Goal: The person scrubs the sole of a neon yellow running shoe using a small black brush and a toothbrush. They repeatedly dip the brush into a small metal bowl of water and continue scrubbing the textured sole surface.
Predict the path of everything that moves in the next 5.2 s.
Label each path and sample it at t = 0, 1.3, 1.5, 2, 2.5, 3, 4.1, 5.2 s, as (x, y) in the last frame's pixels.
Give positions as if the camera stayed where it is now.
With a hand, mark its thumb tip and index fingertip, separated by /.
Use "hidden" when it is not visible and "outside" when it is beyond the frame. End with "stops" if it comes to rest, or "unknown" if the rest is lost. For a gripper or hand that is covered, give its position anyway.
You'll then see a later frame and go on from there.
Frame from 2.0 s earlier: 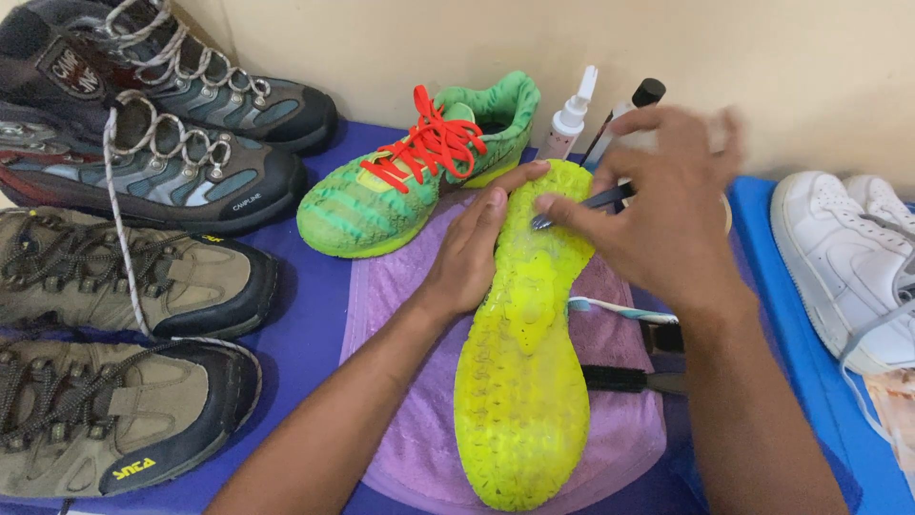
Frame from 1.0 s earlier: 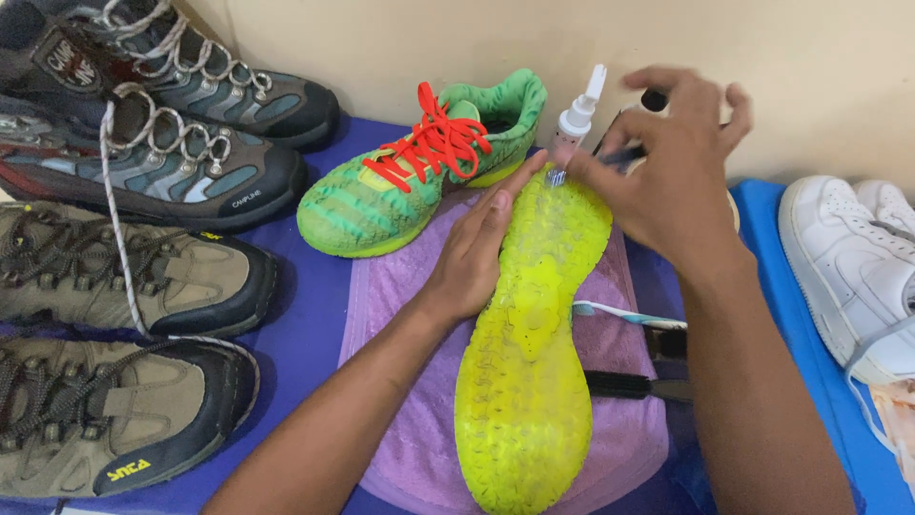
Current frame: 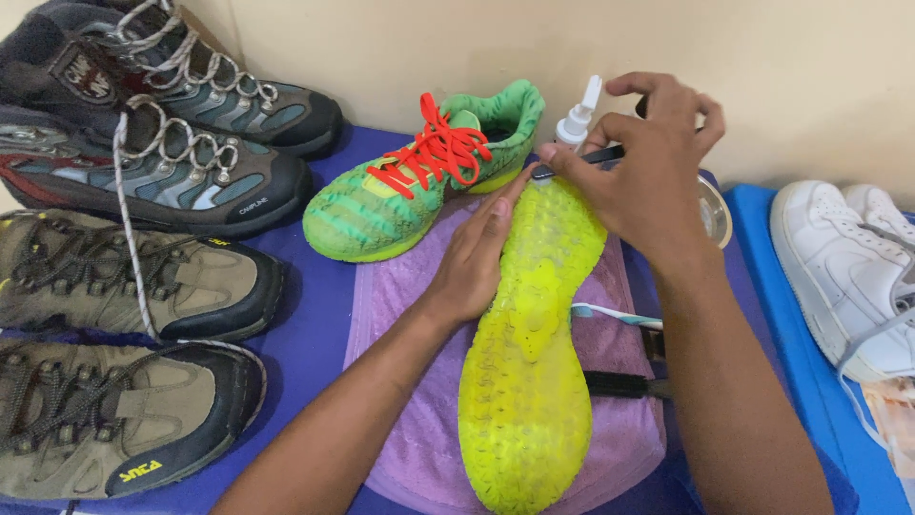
small black scrubbing brush: (596, 157) (642, 198) (649, 198) (643, 228) (630, 221) (624, 201) (605, 163) (627, 171)
left hand: (504, 201)/(533, 169) (520, 213)/(536, 167) stops
right hand: (543, 148)/(585, 161) (592, 190)/(628, 197) (603, 182)/(639, 196) (599, 214)/(633, 230) (579, 213)/(619, 220) (571, 199)/(609, 203) (560, 146)/(588, 159) (582, 149)/(606, 172)

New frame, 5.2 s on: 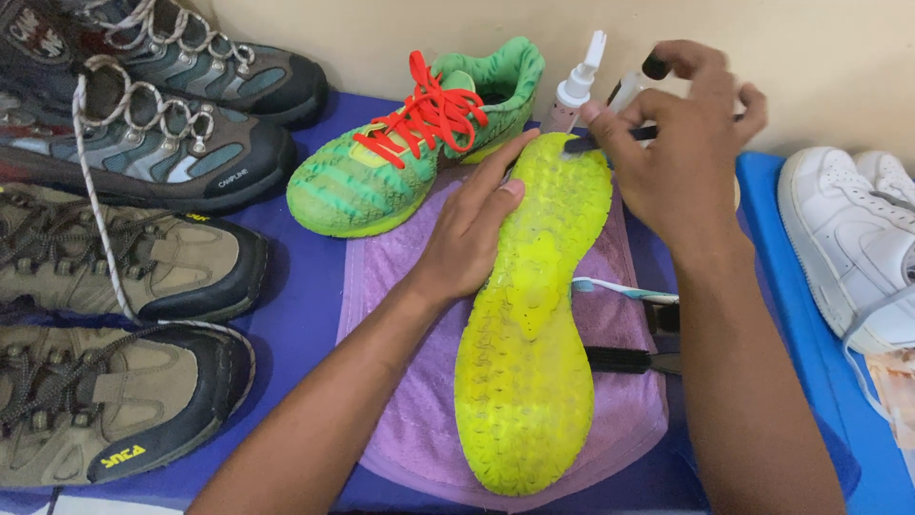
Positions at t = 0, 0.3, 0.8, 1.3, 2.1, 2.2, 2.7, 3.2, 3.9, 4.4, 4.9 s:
small black scrubbing brush: (635, 134) (610, 124) (609, 122) (635, 171) (644, 154) (646, 140) (642, 129) (629, 118) (637, 159) (615, 214) (559, 332)
right hand: (587, 111)/(612, 136) (565, 104)/(594, 122) (562, 97)/(593, 116) (587, 159)/(616, 178) (590, 144)/(619, 161) (595, 118)/(621, 141) (596, 108)/(626, 127) (578, 102)/(609, 117) (587, 142)/(613, 165) (562, 206)/(608, 216) (503, 337)/(554, 333)

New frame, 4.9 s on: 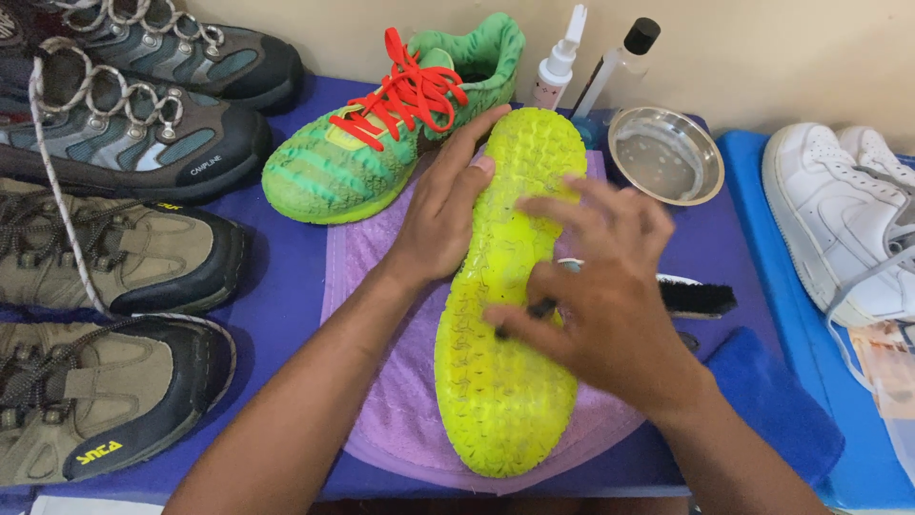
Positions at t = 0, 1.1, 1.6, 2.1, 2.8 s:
neon yellow-soled running shoe: (512, 288) (502, 270) (507, 274) (517, 286) (514, 285)
small black scrubbing brush: (540, 309) (585, 294) (588, 299) (596, 303) (603, 273)
left hand: (483, 159)/(503, 111) (617, 273)/(625, 236) (652, 462)/(612, 469) (603, 370)/(609, 369) (563, 179)/(538, 193)
right hand: (484, 316)/(535, 311) (559, 276)/(574, 297) (547, 285)/(573, 297) (554, 287)/(574, 301) (632, 244)/(621, 275)

